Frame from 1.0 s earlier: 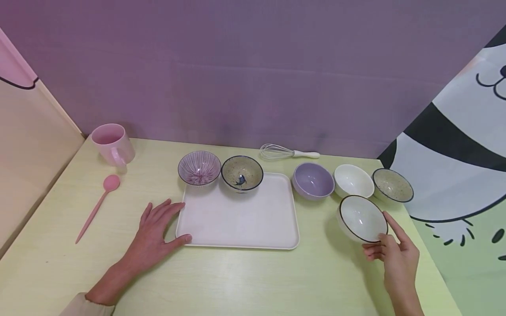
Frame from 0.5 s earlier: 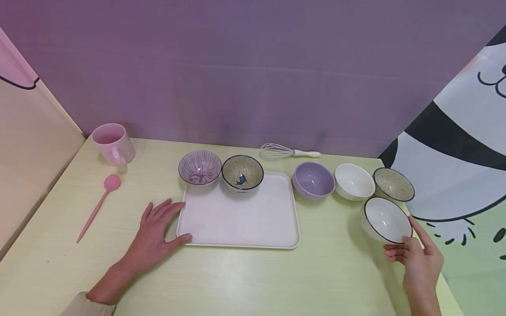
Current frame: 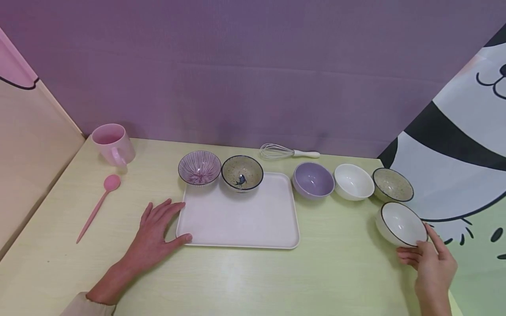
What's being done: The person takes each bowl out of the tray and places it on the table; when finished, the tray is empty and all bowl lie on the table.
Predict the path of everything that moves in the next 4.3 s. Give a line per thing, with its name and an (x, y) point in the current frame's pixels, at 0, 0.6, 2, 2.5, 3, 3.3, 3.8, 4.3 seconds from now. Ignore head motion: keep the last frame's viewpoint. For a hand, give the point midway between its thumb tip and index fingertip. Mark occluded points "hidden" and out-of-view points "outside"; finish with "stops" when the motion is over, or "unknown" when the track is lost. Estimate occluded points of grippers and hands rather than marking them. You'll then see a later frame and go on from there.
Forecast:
right hand: (426, 229) (434, 233) (443, 231) (427, 221) (395, 207) (372, 201) (331, 197) (302, 202)

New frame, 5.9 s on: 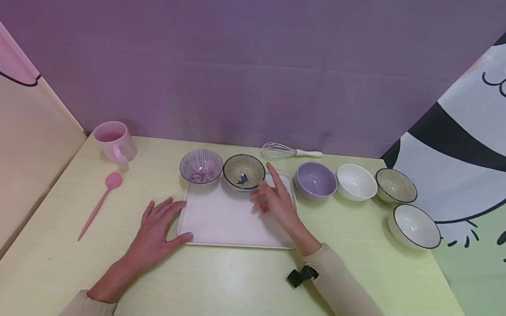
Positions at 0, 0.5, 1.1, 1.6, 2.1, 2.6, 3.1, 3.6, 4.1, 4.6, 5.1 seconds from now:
beige bowl with blue fish motif: (244, 174) (244, 174) (245, 177) (252, 179) (260, 189) (276, 204) (298, 219) (324, 226) (343, 230) (364, 230) (373, 231)
right hand: (273, 172) (268, 171) (271, 175) (277, 178) (286, 187) (302, 202) (324, 216) (349, 224) (367, 228) (386, 229) (397, 232)

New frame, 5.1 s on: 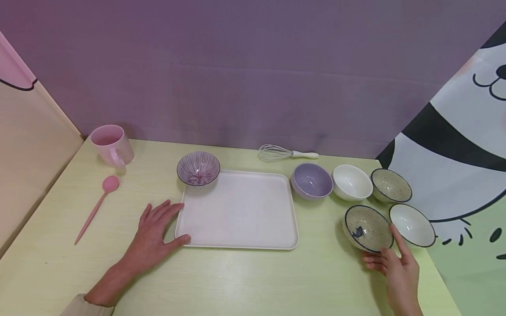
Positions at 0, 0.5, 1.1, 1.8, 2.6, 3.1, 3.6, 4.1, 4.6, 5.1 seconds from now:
right hand: (393, 231) (393, 231) (390, 227) (396, 228) (363, 219) (316, 214) (274, 214) (256, 199) (241, 184) (233, 172)

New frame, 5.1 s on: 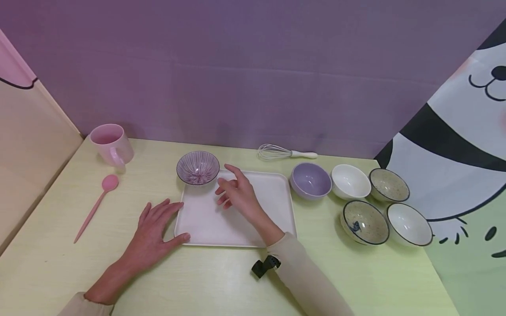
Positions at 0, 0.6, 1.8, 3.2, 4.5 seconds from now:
purple striped bowl: (198, 169) (198, 169) (204, 169) (243, 186) (303, 219)
right hand: (232, 171) (227, 165) (233, 166) (273, 183) (330, 216)

